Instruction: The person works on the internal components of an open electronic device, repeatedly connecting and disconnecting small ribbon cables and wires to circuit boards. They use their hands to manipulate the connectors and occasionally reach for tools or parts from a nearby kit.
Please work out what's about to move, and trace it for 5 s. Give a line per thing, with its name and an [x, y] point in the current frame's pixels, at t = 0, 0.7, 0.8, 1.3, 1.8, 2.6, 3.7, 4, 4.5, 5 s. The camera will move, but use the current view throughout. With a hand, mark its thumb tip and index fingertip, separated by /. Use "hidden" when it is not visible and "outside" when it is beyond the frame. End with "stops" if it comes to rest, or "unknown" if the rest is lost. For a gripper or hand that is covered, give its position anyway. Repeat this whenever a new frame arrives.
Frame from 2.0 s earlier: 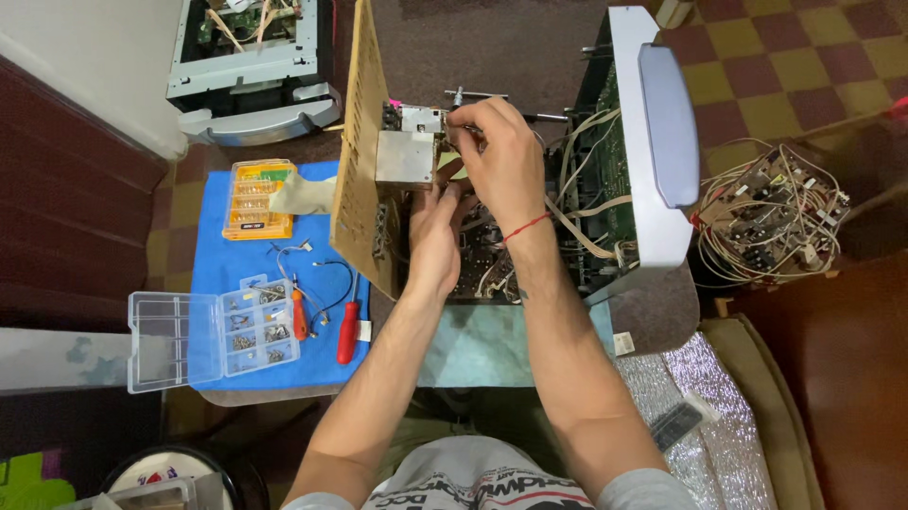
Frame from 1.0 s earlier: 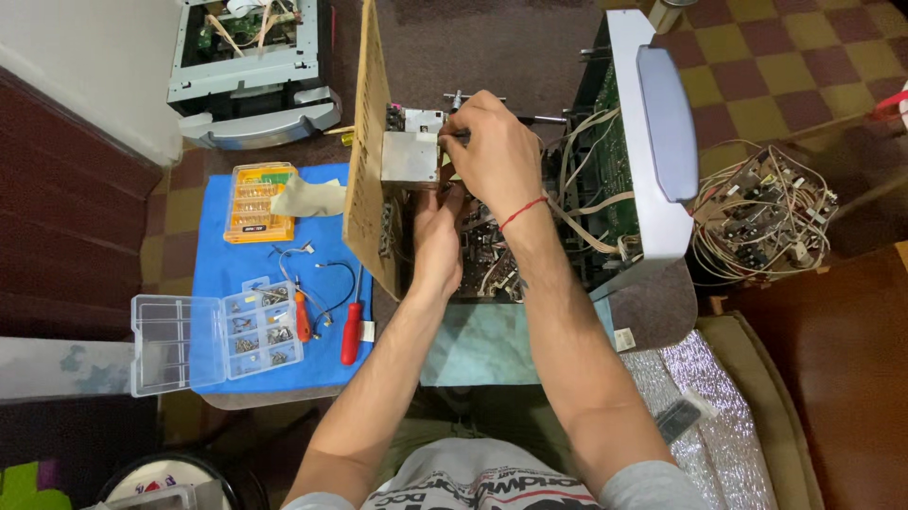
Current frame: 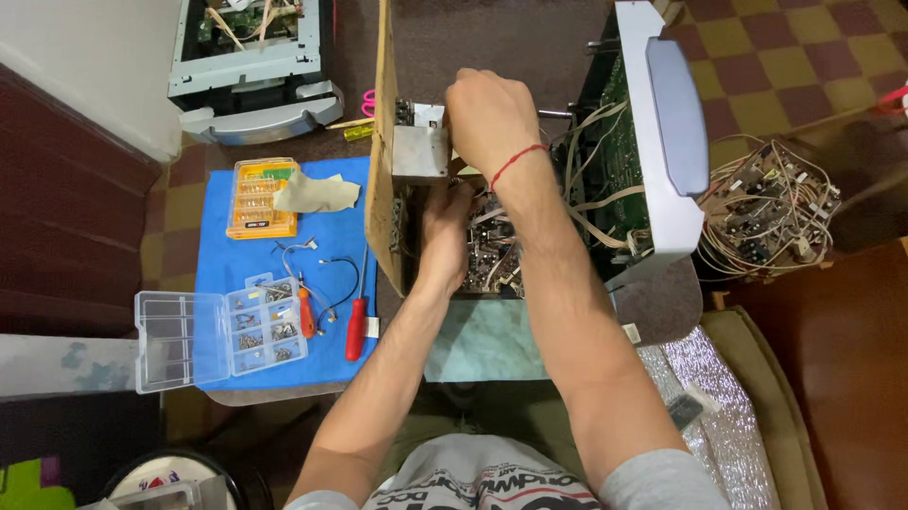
thin black cable with white connectors: hidden hidden hidden hidden [468, 152] [480, 173] [479, 174] hidden hidden hidden
left hand: [469, 184]/[467, 158] [467, 183]/[458, 159] [466, 184]/[459, 162] [469, 185]/[466, 160] [467, 184]/[460, 153] [469, 212]/[461, 179] [469, 205]/[464, 170] [470, 193]/[470, 165] stops
right hand: [474, 118]/[463, 123] [463, 122]/[470, 127] [466, 121]/[472, 128] [469, 120]/[472, 126] [465, 117]/[456, 113] [465, 145]/[454, 129] [475, 130]/[459, 136] [474, 129]/[451, 131] [465, 127]/[448, 98] [474, 118]/[445, 105]

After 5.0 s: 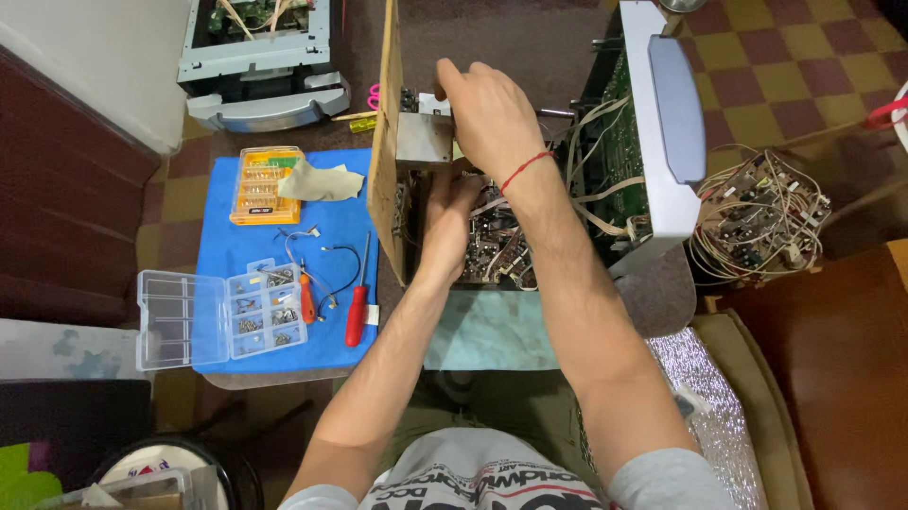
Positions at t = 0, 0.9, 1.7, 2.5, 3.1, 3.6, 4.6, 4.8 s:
thin black cable with white connectors: hidden hidden hidden hidden [485, 156] [473, 174] [470, 164] [464, 164]
left hand: [479, 180]/[476, 154] [474, 184]/[473, 158] [475, 185]/[474, 161] [475, 187]/[472, 160] [472, 183]/[469, 152] [472, 200]/[480, 184] [464, 195]/[426, 142] [464, 196]/[424, 143]
right hand: [481, 108]/[454, 94] [479, 110]/[449, 89] [477, 110]/[441, 89] [477, 111]/[442, 92] [477, 114]/[471, 111] [478, 161]/[475, 153] [468, 136]/[475, 134] [465, 136]/[471, 134]

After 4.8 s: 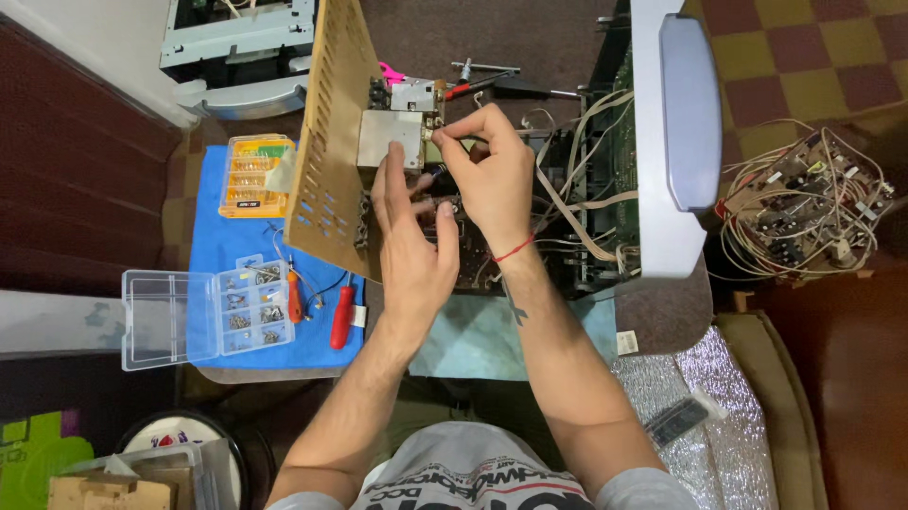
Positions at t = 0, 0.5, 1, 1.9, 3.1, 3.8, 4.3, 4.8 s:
thin black cable with white connectors: [443, 169] [432, 172] [449, 134] [453, 136] stops
left hand: [441, 206]/[392, 148] [438, 202]/[399, 145] [426, 200]/[404, 142] [416, 151]/[392, 93] [410, 169]/[401, 106] [419, 156]/[393, 96] [419, 140]/[398, 84] [420, 152]/[402, 92]
right hand: [444, 136]/[449, 135] [436, 131]/[435, 123] [432, 129]/[427, 121] [430, 135]/[427, 134] stops

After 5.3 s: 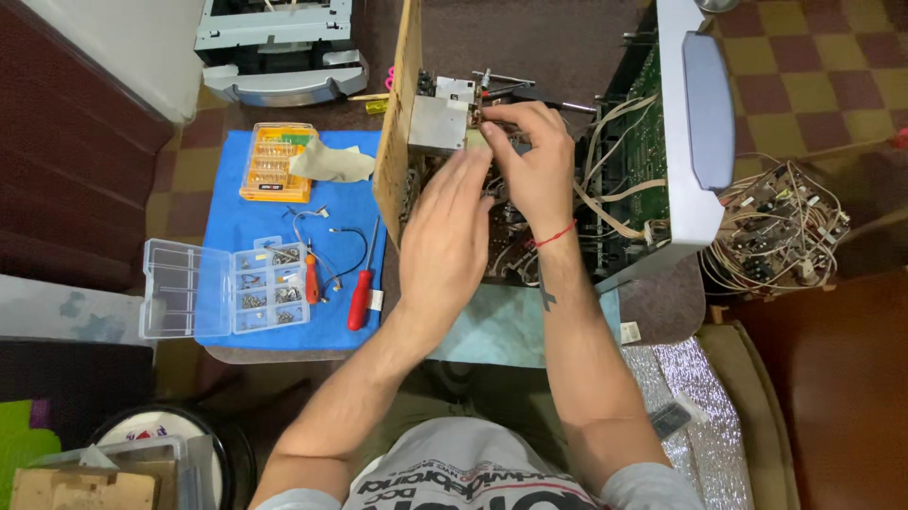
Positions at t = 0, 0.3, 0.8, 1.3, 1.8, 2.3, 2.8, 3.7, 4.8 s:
thin black cable with white connectors: [509, 127] [506, 130] [497, 134] [498, 127] [497, 127] [510, 126] [520, 156] [536, 159] [534, 158]
left hand: [487, 195]/[487, 149] [436, 245]/[454, 239] [356, 145]/[366, 109] [385, 131]/[395, 90] [389, 133]/[400, 89] [343, 243]/[374, 250] [481, 253]/[478, 218] [489, 213]/[488, 203] [481, 240]/[472, 218]
right hand: [492, 120]/[488, 107] [488, 124]/[483, 112] [473, 124]/[468, 117] [469, 124]/[468, 115] [468, 126]/[468, 116] [511, 176]/[536, 132] [516, 171]/[513, 164] [496, 228]/[493, 229] [499, 224]/[496, 221]

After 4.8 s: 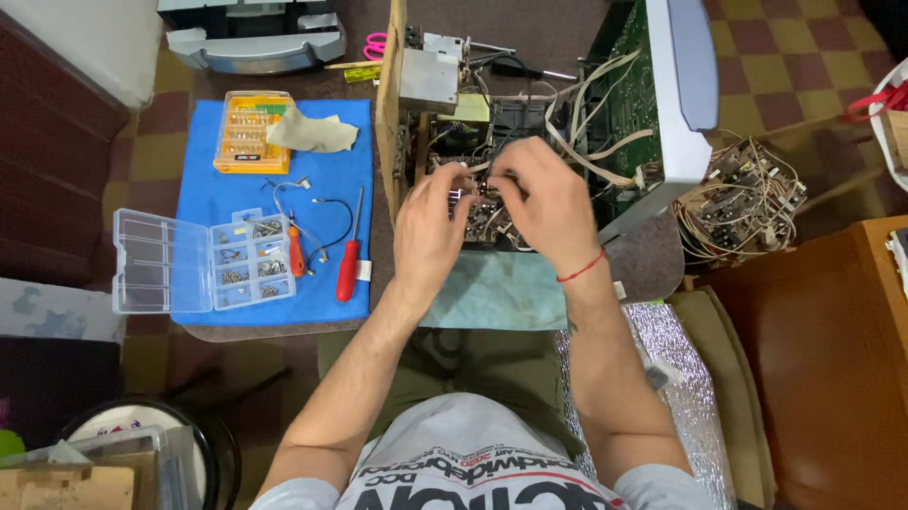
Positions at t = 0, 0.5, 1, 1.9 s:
left hand: [473, 197]/[464, 173] [469, 200]/[463, 188] [466, 211]/[452, 179] [465, 231]/[456, 178]

